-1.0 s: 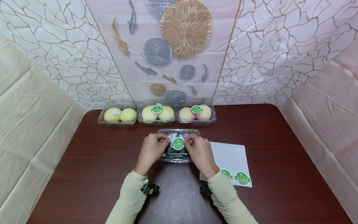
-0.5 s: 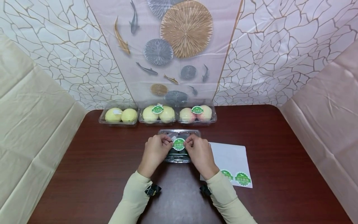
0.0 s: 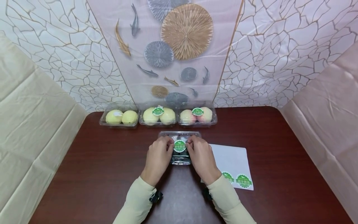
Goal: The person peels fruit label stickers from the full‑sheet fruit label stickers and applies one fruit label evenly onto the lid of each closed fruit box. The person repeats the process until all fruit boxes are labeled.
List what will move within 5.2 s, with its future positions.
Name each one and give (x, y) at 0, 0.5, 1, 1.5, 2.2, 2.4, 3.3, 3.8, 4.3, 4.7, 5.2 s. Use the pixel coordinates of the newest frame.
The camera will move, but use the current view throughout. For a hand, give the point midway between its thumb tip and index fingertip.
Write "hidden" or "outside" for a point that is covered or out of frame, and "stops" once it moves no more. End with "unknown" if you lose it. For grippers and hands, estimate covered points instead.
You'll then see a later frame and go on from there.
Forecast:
clear box of dark fruit: (180, 148) (180, 148) (180, 148) (180, 148) (180, 150) (180, 150) (186, 147) (217, 141) (229, 145) (241, 140) (242, 133)
round green fruit label: (180, 146) (181, 147) (182, 147) (180, 148) (180, 148) (180, 148) (186, 145) (219, 139) (231, 144) (242, 138) (244, 132)
left hand: (178, 143) (184, 151) (186, 151) (189, 148) (177, 152) (175, 146) (174, 141) (197, 142) (208, 163) (206, 169) (205, 169)
right hand: (190, 144) (188, 150) (188, 154) (188, 157) (190, 156) (194, 151) (205, 143) (239, 137) (253, 140) (265, 138) (266, 133)

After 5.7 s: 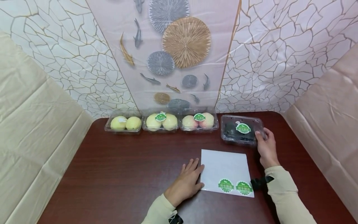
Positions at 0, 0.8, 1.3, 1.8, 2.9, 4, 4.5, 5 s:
clear box of dark fruit: (242, 130) (238, 123) (237, 120) stops
clear box of yellow fruit: (124, 122) (124, 122) (124, 122) (124, 122) (125, 122) (126, 140) (152, 144) (174, 150)
round green fruit label: (243, 128) (239, 121) (238, 118) stops
left hand: (207, 174) (207, 174) (206, 171) (175, 150) (122, 117) (118, 136) (139, 141) (159, 150)
right hand: (264, 129) (260, 121) (259, 116) (221, 122) (143, 135) (142, 149) (172, 152) (195, 155)

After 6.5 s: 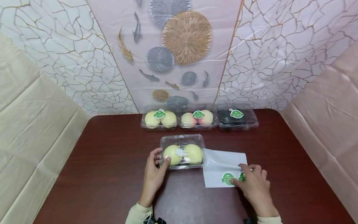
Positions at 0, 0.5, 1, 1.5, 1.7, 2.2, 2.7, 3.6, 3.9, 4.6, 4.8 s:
white sticker backing sheet: (225, 169) (238, 167) (223, 163) (209, 163) (211, 165) (221, 162) (227, 163) (241, 162) (239, 163) (248, 150) (240, 160)
round green fruit label: (228, 179) (238, 174) (226, 173) (211, 168) (210, 170) (217, 162) (215, 164) hidden hidden (189, 156) (188, 155)
left hand: (170, 153) (168, 152) (202, 162) (201, 161) (200, 160) (197, 155) (219, 171) (216, 175) (216, 176) (185, 156) (184, 155)
right hand: (238, 171) (256, 164) (243, 164) (234, 168) (227, 172) (229, 170) (227, 175) (221, 178) (221, 179) (250, 173) (254, 175)

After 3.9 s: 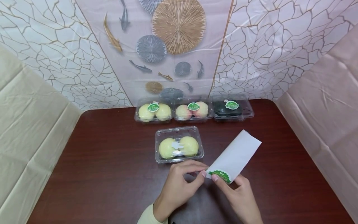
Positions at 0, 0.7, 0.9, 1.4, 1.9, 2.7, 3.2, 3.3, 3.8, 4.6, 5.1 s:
white sticker backing sheet: (234, 157) (243, 143) (235, 153) (224, 153) stops
round green fruit label: hidden (182, 150) (182, 150) (184, 151) (193, 161) (192, 167) (187, 159) (186, 158) (180, 139) (179, 144) (179, 144)
left hand: (210, 170) (179, 150) (178, 150) (180, 152) (191, 168) (187, 164) (182, 162) (182, 161) (178, 141) (174, 145) (174, 146)
right hand: (216, 173) (245, 165) (249, 167) (246, 156) (195, 168) (201, 172) (198, 162) (197, 160) (193, 142) (192, 147) (192, 148)

